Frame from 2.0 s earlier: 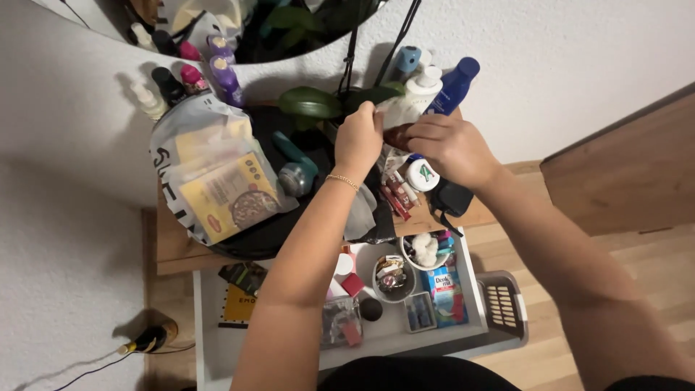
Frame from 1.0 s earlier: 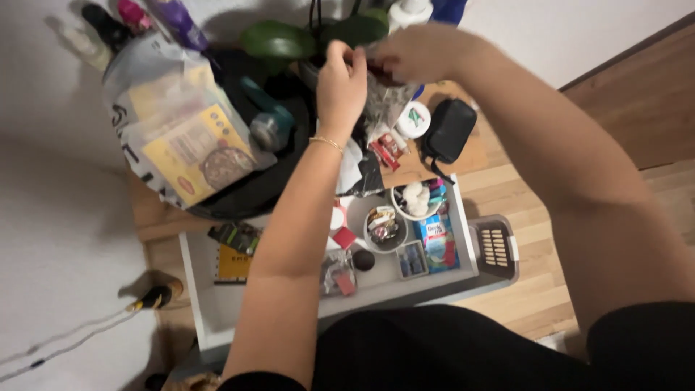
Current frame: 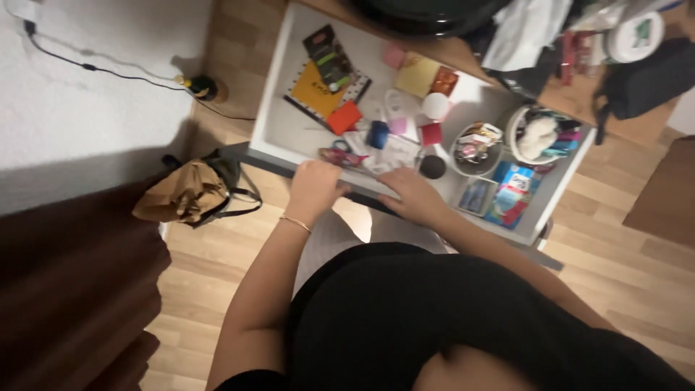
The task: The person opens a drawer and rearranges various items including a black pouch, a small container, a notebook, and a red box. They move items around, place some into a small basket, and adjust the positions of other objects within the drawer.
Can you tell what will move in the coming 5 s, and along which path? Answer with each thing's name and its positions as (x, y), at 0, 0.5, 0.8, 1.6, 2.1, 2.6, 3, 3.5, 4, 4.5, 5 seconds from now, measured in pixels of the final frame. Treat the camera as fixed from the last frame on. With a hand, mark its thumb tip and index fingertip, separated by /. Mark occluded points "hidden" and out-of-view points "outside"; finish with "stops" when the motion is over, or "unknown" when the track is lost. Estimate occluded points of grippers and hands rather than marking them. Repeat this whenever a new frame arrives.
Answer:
yellow EMO envelope: (316, 92) (316, 92) (320, 84) (331, 118) (331, 90) (401, 147) (419, 167) (420, 150) stops
black and white polka-dot notebook: (329, 96) (329, 96) (315, 78) (324, 112) (343, 84) (412, 154) (434, 172) (354, 88) stops
black and green card package: (329, 58) (329, 58) (327, 49) (329, 80) (358, 77) (443, 124) (445, 145) (442, 139) stops
white cleaning wipe: (523, 30) (523, 30) (523, 30) (523, 30) (523, 30) (523, 30) (523, 30) (532, 21) (349, 114) (329, 24) (337, 97)
left hand: (349, 189)/(339, 176) (329, 165)/(323, 165) (319, 106)/(308, 80) (324, 104)/(305, 79) (339, 87)/(335, 75) (412, 122)/(415, 111) (417, 150)/(415, 137) (413, 136)/(415, 126) (359, 126)/(363, 102) (260, 118)/(255, 100) (268, 124)/(267, 116)
right hand: (382, 197)/(379, 179) (347, 132)/(356, 120) (330, 77)/(350, 49) (337, 95)/(341, 76) (356, 93)/(368, 79) (431, 147)/(449, 126) (451, 161)/(462, 147) (540, 41)/(551, 45) (357, 118)/(358, 106) (326, 52)/(323, 25) (350, 126)/(331, 103)

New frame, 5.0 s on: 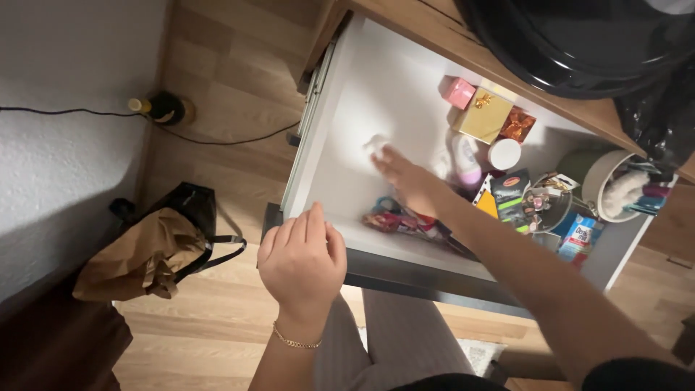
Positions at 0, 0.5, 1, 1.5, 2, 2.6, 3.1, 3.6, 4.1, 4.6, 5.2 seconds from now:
white cleaning wipe: (378, 148) (353, 126) (395, 143) (340, 146) (343, 131) (339, 119) (398, 122) (424, 91) (316, 198) (402, 206) (523, 237)
left hand: (325, 224)/(319, 208) (347, 218)/(339, 205) (346, 222)/(338, 207) (349, 223)/(339, 211) (349, 222)/(340, 209) (347, 220)/(338, 207) (349, 221)/(341, 209) (348, 221)/(339, 209) (341, 221)/(335, 209) (348, 224)/(339, 207) (564, 302)/(519, 315)
right hand: (396, 185)/(374, 158) (359, 148)/(354, 123) (395, 176)/(390, 140) (356, 185)/(343, 154) (352, 167)/(339, 141) (333, 137)/(331, 116) (404, 117)/(403, 113) (420, 114)/(418, 80) (336, 206)/(319, 200) (412, 213)/(394, 203) (508, 254)/(513, 221)

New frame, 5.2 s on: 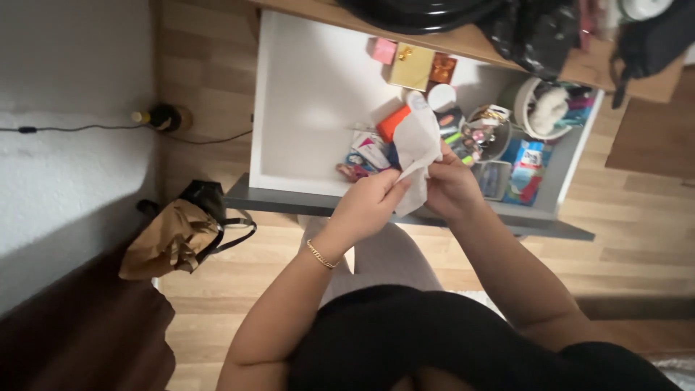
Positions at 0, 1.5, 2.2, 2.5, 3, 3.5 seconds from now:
yellow EMO envelope: (426, 150) (426, 150) (431, 168) (474, 190) (516, 191) (377, 121)
black and white polka-dot notebook: (394, 120) (394, 120) (431, 159) (435, 159) (446, 145) (334, 82)
left hand: (414, 179)/(398, 201) (405, 222)/(390, 242) (416, 161)/(408, 158) (424, 162)/(415, 168) (447, 171)/(433, 169) (315, 83)/(306, 72)

